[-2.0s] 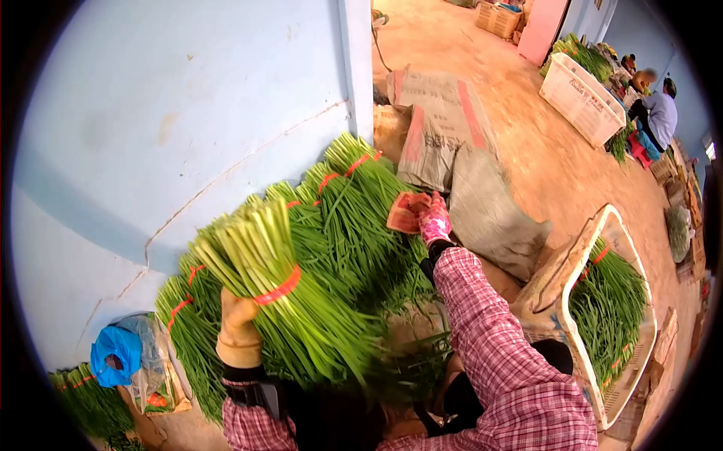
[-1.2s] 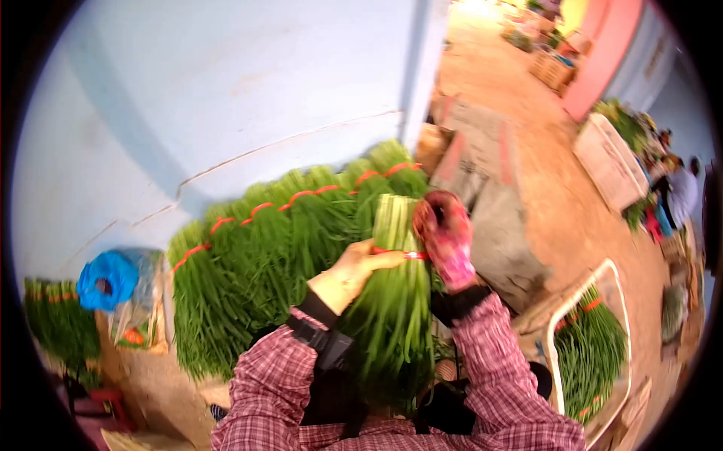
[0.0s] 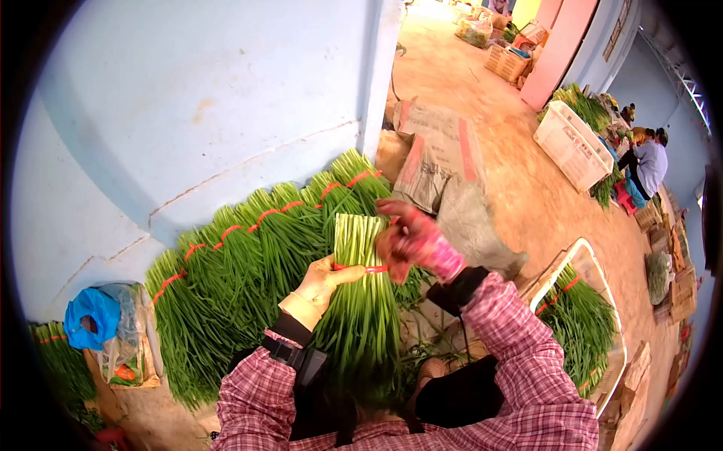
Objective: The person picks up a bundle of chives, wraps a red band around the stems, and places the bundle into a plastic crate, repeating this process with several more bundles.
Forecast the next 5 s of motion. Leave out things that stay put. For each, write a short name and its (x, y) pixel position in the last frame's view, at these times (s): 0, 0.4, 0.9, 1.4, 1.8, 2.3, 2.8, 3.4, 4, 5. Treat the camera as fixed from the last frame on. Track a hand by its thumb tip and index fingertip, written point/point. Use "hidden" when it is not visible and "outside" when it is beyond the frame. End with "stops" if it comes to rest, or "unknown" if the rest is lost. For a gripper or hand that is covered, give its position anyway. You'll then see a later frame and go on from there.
chive bundle with red band: (359, 295) (364, 300) (366, 299) (370, 305) (370, 305) (373, 304) (384, 289) (389, 290) (390, 288) (396, 286)
red cloth rag: (392, 248) (395, 258) (408, 267) stops
left hand: (361, 272)/(357, 257) (366, 277)/(366, 269) (361, 280)/(363, 264) (370, 292)/(375, 264) (379, 295)/(384, 262) (381, 295)/(383, 254) (393, 301)/(392, 252) (397, 301)/(394, 251) (399, 293)/(391, 245) (399, 302)/(390, 242)
right hand: (397, 227)/(385, 206) (387, 219)/(380, 213) (397, 214)/(394, 185) (417, 212)/(412, 211) (400, 241)/(400, 230) (432, 289)/(429, 275) (429, 258)/(430, 255) (432, 267)/(432, 259) (438, 269)/(440, 254) (432, 289)/(431, 280)

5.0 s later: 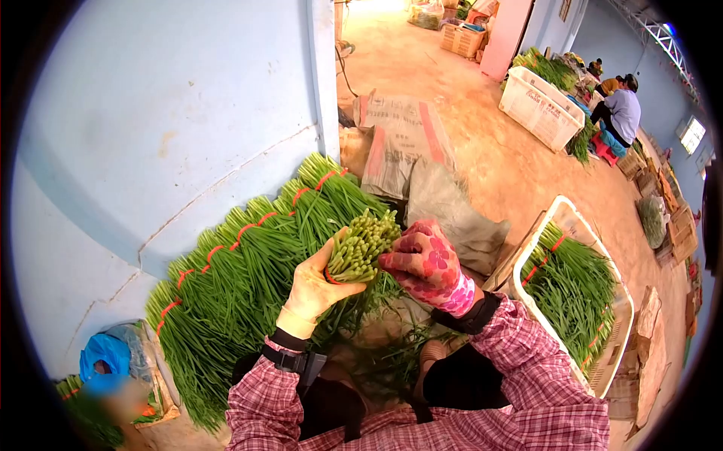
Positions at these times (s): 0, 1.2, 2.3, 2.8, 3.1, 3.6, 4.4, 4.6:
chive bundle with red band: (356, 273) (580, 184) (552, 285) (572, 281) stops
red cloth rag: (382, 255) (382, 255) (382, 255) (382, 255) (382, 255) (382, 255) (382, 255) (349, 250)
chive bundle with red band: (342, 192) (342, 192) (342, 192) (342, 192) (332, 193) (367, 167) (308, 280) (276, 273)
left hand: (366, 288)/(348, 232) (303, 226)/(308, 204) (346, 212)/(339, 199) (284, 222)/(284, 213) (270, 234)/(272, 226) (272, 229)/(270, 217) (275, 258)/(282, 254) (242, 252)/(251, 247)
right hand: (391, 270)/(384, 261) (589, 167)/(576, 145) (557, 245)/(558, 232) (351, 191)/(361, 177) (315, 184)/(338, 165) (363, 146)/(365, 136) (342, 263)/(338, 246) (356, 242)/(352, 232)

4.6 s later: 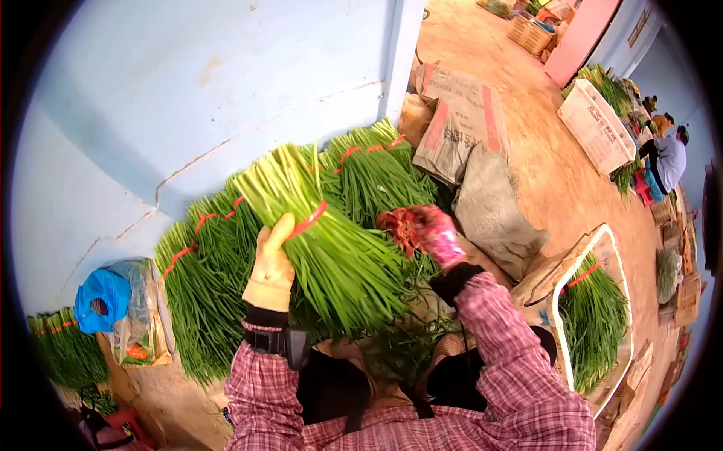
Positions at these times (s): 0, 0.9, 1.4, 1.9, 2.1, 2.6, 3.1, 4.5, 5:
red cloth rag: (400, 228) (415, 202) (447, 207) (413, 213) (448, 216) (416, 231) (447, 226) hidden (458, 251)
chive bundle with red band: (320, 242) (385, 276) (390, 287) (392, 292) (399, 272) (396, 270) (394, 258) (399, 229) (393, 244)
left hand: (289, 216)/(297, 208) (391, 247)/(390, 227) (413, 277)/(417, 254) (428, 274)/(423, 234) (425, 278)/(414, 235) (413, 274)/(396, 221) (410, 272)/(389, 220) (398, 246)/(354, 195) (395, 247)/(372, 197)
right hand: (411, 221)/(409, 209) (427, 174)/(421, 161) (471, 199)/(457, 178) (441, 221)/(427, 203) (457, 211)/(446, 200) (433, 231)/(423, 219) (456, 224)/(447, 191) (448, 190)/(445, 168) (463, 228)/(444, 211)

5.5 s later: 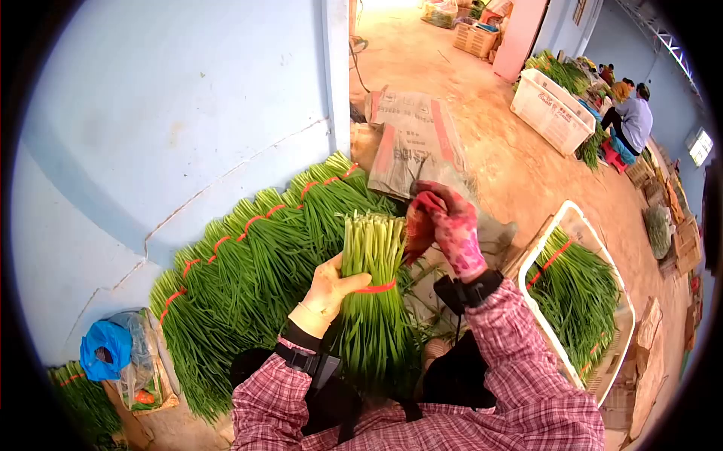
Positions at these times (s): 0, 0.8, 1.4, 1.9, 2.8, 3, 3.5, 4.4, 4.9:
red cloth rag: (419, 228) (425, 248) hidden hidden (402, 280) (405, 263) (425, 225) (408, 232) (420, 234)
chive bundle with red band: (373, 299) (359, 318) (334, 313) (351, 280) (364, 295) (370, 295) (387, 309) (381, 302) (375, 301)
left hand: (368, 278)/(368, 246) (365, 297)/(366, 260) (336, 296)/(332, 257) (352, 260)/(332, 235) (360, 273)/(344, 229) (369, 269)/(371, 246) (394, 284)/(393, 262) (397, 289)/(389, 270) (392, 279)/(386, 255)
right hand: (421, 211)/(413, 188) (414, 240)/(411, 220) (413, 236)/(403, 219) (415, 241)/(404, 216) (402, 248)/(390, 248) (408, 223)/(398, 218) (418, 217)/(413, 199) (418, 220)/(410, 210) (416, 229)/(409, 213)

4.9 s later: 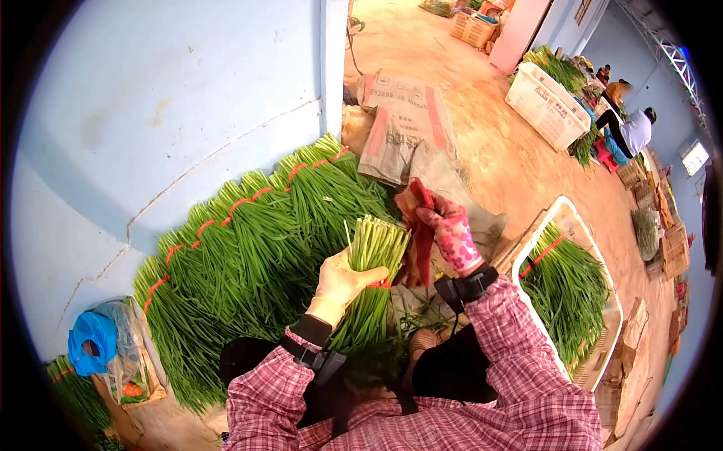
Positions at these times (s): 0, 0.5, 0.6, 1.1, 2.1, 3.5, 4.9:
red cloth rag: (417, 223) (381, 249) (392, 234) (413, 223) hidden hidden hidden
chive bundle with red band: (367, 293) (365, 291) (366, 293) (370, 292) (374, 285) (368, 192) (356, 211)
left hand: (386, 270)/(379, 245) (379, 264)/(374, 242) (380, 267)/(376, 246) (376, 277)/(372, 248) (383, 262)/(378, 238) (353, 278)/(383, 249) (356, 257)/(355, 247)
right hand: (413, 218)/(406, 201) (392, 244)/(380, 237) (399, 232)/(390, 231) (420, 209)/(412, 201) (387, 212)/(396, 215) (437, 251)/(402, 239) (393, 232)/(396, 221)

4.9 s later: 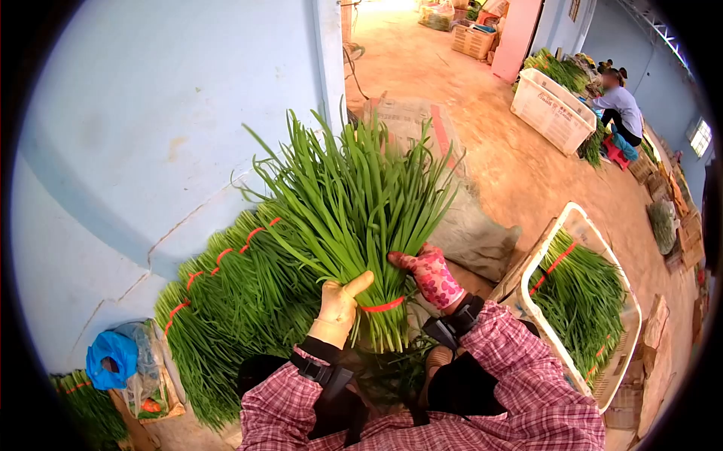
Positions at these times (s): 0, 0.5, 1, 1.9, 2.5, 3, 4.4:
chive bundle with red band: (361, 237) (371, 236) (374, 240) (399, 230) (360, 248) (381, 229) (389, 257)
left hand: (364, 280)/(363, 270) (375, 286)/(355, 294) (374, 282)/(357, 282) (304, 261)/(319, 269) (363, 267)/(359, 259) (393, 273)/(365, 241) (382, 282)/(377, 276)
right hand: (396, 255)/(400, 244) (397, 237)/(398, 223) (443, 205)/(438, 211) (415, 271)/(407, 254) (401, 262)/(401, 252) (385, 281)/(390, 258) (408, 252)/(409, 235)

